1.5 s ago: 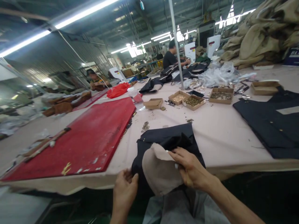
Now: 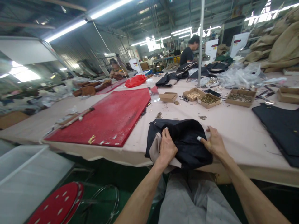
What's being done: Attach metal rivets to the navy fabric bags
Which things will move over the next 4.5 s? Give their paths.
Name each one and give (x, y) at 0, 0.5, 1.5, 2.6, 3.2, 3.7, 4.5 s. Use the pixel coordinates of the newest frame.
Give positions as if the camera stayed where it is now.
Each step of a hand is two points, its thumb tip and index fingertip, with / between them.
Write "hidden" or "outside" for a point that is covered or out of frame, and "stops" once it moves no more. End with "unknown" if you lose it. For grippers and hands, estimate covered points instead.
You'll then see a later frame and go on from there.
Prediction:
navy fabric bag with beige trim: (179, 143) (175, 139) (177, 138) (170, 140) (167, 144) (163, 142) (159, 141)
left hand: (173, 143)/(168, 127) (165, 131)/(163, 128) (172, 125)/(163, 123) (190, 143)/(190, 141) (189, 143)/(189, 140) (185, 146)/(187, 142) (182, 143)/(184, 139)
right hand: (201, 138)/(204, 128) (198, 127)/(196, 125) (196, 147)/(193, 141) (200, 144)/(197, 143) (197, 142)/(196, 141) (194, 144)/(193, 142) (200, 115)/(200, 115)

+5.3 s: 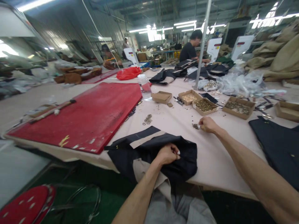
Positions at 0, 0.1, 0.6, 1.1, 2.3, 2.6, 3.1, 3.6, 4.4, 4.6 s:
navy fabric bag with beige trim: (154, 153) (155, 154) (154, 157) (147, 159) (148, 157) (149, 157) (148, 158) (148, 159) (147, 157) (146, 153)
small metal rivet: hidden (200, 127) (200, 134) (175, 161) hidden hidden hidden hidden hidden hidden
left hand: (179, 159)/(179, 156) (179, 160)/(180, 156) (177, 163)/(179, 158) (173, 165)/(175, 159) (170, 163)/(172, 158) (170, 164)/(172, 159) (170, 164)/(172, 159) (169, 164)/(172, 160) (169, 162)/(171, 157) (170, 160)/(171, 155)
right hand: (203, 128)/(201, 127) (204, 129)/(202, 129) (201, 137)/(200, 137) (180, 164)/(177, 163) (182, 159)/(181, 157) (182, 165)/(181, 161) (180, 164)/(178, 165) (181, 165)/(178, 165) (181, 160)/(179, 158) (179, 159)/(180, 154)

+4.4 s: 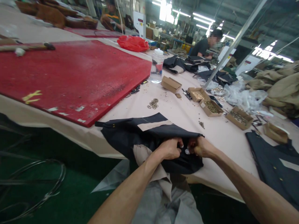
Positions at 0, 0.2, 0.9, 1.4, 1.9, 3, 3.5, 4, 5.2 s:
navy fabric bag with beige trim: (153, 141) (151, 137) (155, 142) (155, 148) (158, 146) (153, 146) (153, 143) stops
small metal washer: hidden hidden hidden hidden (151, 108) (188, 155) (189, 149) stops
left hand: (181, 151)/(183, 146) (181, 149)/(183, 144) (183, 156)/(184, 150) (182, 163)/(183, 155) (179, 163)/(181, 156) (190, 153)/(186, 155) (192, 150)/(187, 150) (192, 154)/(188, 151) (190, 152)/(188, 151)
right hand: (192, 151)/(190, 149) (189, 150)/(191, 146) (195, 155)/(195, 153) (173, 116)/(174, 116) (153, 110)/(153, 110) (192, 160)/(186, 156) (192, 151)/(191, 148) stops

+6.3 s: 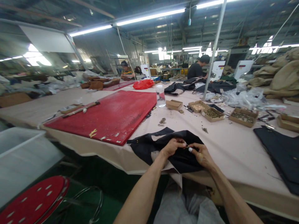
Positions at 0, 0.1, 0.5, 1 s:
left hand: (186, 146)/(187, 146) (187, 147)/(188, 147) (190, 151)/(189, 150) (192, 151)/(191, 151)
right hand: (191, 150)/(189, 149) (191, 150)/(190, 149) (193, 148)/(192, 145) (198, 154)/(195, 152)

